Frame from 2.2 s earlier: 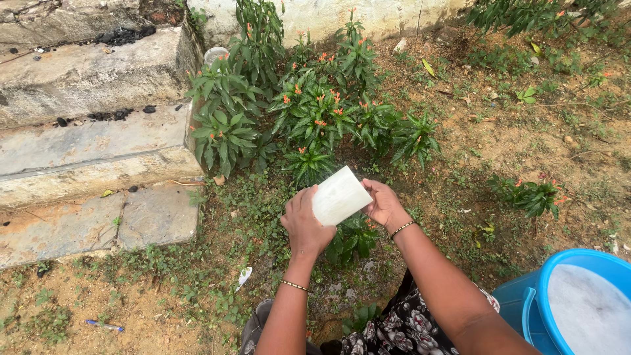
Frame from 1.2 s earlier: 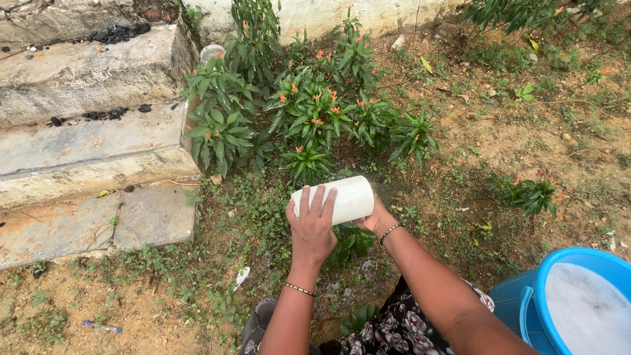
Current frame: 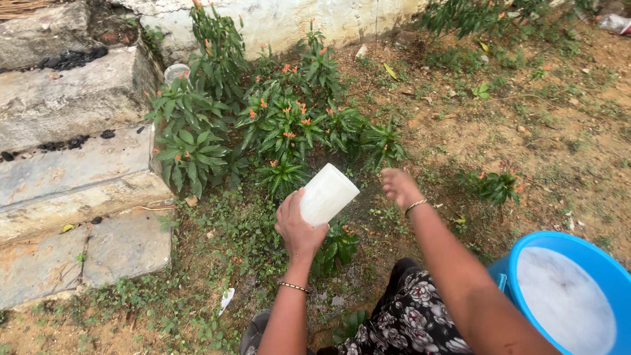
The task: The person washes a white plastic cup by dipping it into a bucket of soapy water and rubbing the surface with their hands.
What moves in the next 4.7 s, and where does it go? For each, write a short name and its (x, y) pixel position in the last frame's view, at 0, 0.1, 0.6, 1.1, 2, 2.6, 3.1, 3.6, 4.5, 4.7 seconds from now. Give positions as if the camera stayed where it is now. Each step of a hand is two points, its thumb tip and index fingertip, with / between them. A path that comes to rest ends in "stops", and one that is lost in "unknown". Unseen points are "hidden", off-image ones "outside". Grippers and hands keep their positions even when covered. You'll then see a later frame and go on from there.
white plastic cup: (326, 195) (328, 197) (322, 214) (283, 195) (291, 198) (506, 208) (526, 247) (531, 295) (542, 304) (545, 306)
left hand: (322, 226)/(300, 191) (322, 228)/(302, 193) (308, 234)/(314, 203) (292, 227)/(253, 199) (297, 232)/(263, 200) outside outside outside outside outside
right hand: (385, 170)/(381, 172) (372, 184)/(367, 186) (346, 200)/(337, 203) (325, 156)/(330, 164) (307, 210)/(303, 189) (522, 219)/(530, 218) (515, 256)/(531, 255) (506, 281)/(511, 278) (518, 310)/(523, 306) (554, 304)/(562, 299)

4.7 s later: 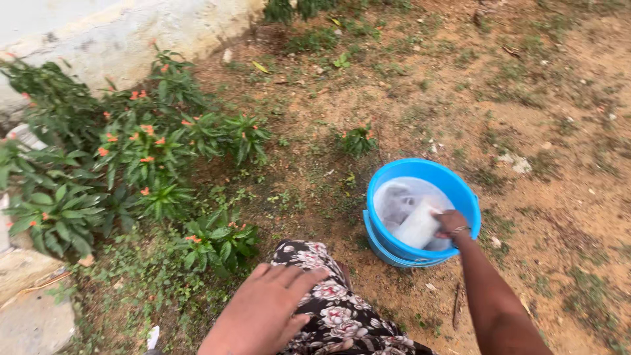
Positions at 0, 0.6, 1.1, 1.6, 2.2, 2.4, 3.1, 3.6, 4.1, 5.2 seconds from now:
white plastic cup: (421, 223) (400, 161) (229, 193) (191, 237) (157, 232) (153, 230) (163, 225) (157, 228) (159, 233) (118, 243)
left hand: (305, 322)/(322, 271) (221, 305)/(215, 259) (215, 275)/(187, 239) (213, 265)/(167, 245) (193, 243)/(110, 233) (193, 243)/(104, 235) (188, 240)/(127, 222) (179, 243)/(119, 226) (174, 245)/(132, 221) (155, 244)/(80, 251)
right hand: (424, 218)/(431, 211) (400, 169)/(415, 164) (241, 189)/(250, 184) (197, 237)/(211, 229) (173, 237)/(186, 230) (169, 236)/(181, 228) (180, 232)/(177, 215) (206, 191)/(199, 196) (200, 205)/(195, 214) (199, 197)/(193, 200)

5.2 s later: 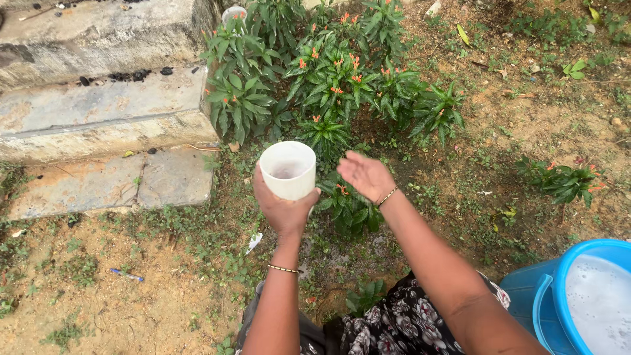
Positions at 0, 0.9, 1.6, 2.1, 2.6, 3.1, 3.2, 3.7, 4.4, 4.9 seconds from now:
white plastic cup: (288, 172) (303, 175) (315, 174) (298, 177) (300, 177) (316, 180) (320, 180) (338, 185) (316, 177) (322, 179)
left hand: (315, 190)/(258, 163) (318, 198)/(272, 163) (330, 196)/(286, 161) (318, 199)/(269, 168) (320, 200)/(270, 166) (325, 203)/(287, 164) (328, 203)/(291, 163) (342, 203)/(323, 163) (333, 202)/(288, 162) (331, 203)/(294, 161)
right hand: (357, 155)/(348, 153) (356, 158)/(354, 159) (381, 137)/(376, 150) (364, 146)/(347, 145) (391, 139)/(371, 142) (371, 152)/(357, 157) (367, 157)/(355, 162) (362, 163)/(350, 166) (374, 143)/(365, 155) (349, 166)/(345, 165)

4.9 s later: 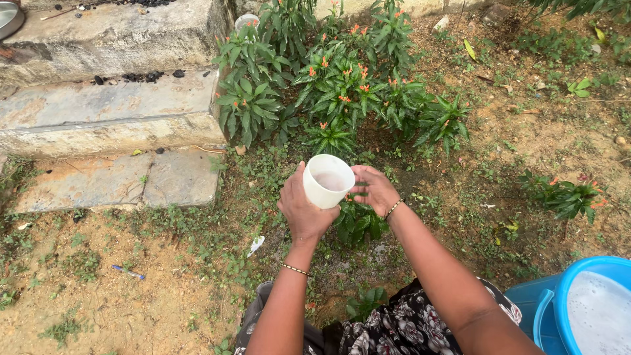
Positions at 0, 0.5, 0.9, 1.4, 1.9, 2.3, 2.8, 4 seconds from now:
white plastic cup: (327, 181) (337, 186) (340, 191) (334, 187) (338, 183) (306, 175) (294, 181) (317, 183)
left hand: (335, 205)/(301, 163) (353, 205)/(313, 168) (353, 225)/(317, 171) (338, 215)/(308, 172) (335, 207)/(313, 167) (322, 199)/(278, 166) (312, 204)/(264, 173) (327, 210)/(287, 171)
right hand: (354, 172)/(349, 171) (355, 186)/(343, 182) (364, 186)/(346, 180) (372, 155)/(353, 171) (358, 165)/(349, 169) (360, 161)/(362, 175) (347, 135)/(343, 146) (367, 175)/(358, 178)

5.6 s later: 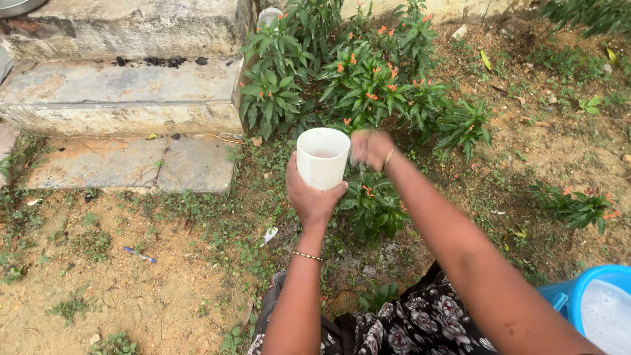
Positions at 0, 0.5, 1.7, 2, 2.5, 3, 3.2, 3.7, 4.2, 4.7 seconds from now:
white plastic cup: (322, 159) (317, 162) (377, 179) (369, 183) (365, 176) (336, 168) (337, 168) (349, 171) (371, 178) (369, 183)
left hand: (342, 183)/(295, 154) (335, 188)/(290, 156) (368, 200)/(359, 159) (364, 201)/(363, 161) (361, 202)/(342, 160) (345, 197)/(310, 156) (346, 197)/(309, 155) (356, 202)/(323, 158) (366, 205)/(349, 160) (364, 201)/(365, 161)
right hand: (359, 139)/(358, 139) (385, 142)/(386, 137) (393, 166)/(384, 169) (389, 169)/(381, 170) (382, 175)/(379, 178) (375, 114)/(368, 116) (393, 100)/(388, 94) (387, 176)/(379, 177) (393, 167)/(385, 171) (389, 171)/(378, 171)

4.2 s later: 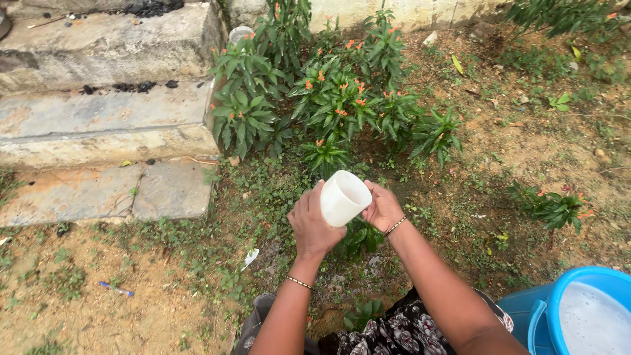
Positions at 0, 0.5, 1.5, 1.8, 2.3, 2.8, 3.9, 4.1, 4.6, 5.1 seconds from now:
white plastic cup: (343, 198) (341, 203) (316, 194) (320, 193) (341, 202) (331, 192) (312, 194) (318, 194) (339, 204) (326, 191)
left hand: (340, 226)/(319, 182) (338, 222)/(334, 181) (325, 224)/(288, 182) (327, 223)/(291, 181) (336, 225)/(321, 184) (330, 219)/(306, 178) (320, 223)/(284, 181) (323, 223)/(290, 181) (335, 220)/(330, 181) (333, 218)/(300, 178)
right hand: (368, 181)/(360, 186) (365, 186)/(353, 186) (377, 109)/(373, 107) (370, 161)/(369, 176) (365, 192)/(356, 196) (357, 183)/(353, 186) (392, 161)/(375, 154) (380, 172)/(366, 171) (363, 188)/(355, 190) (376, 164)/(379, 179)

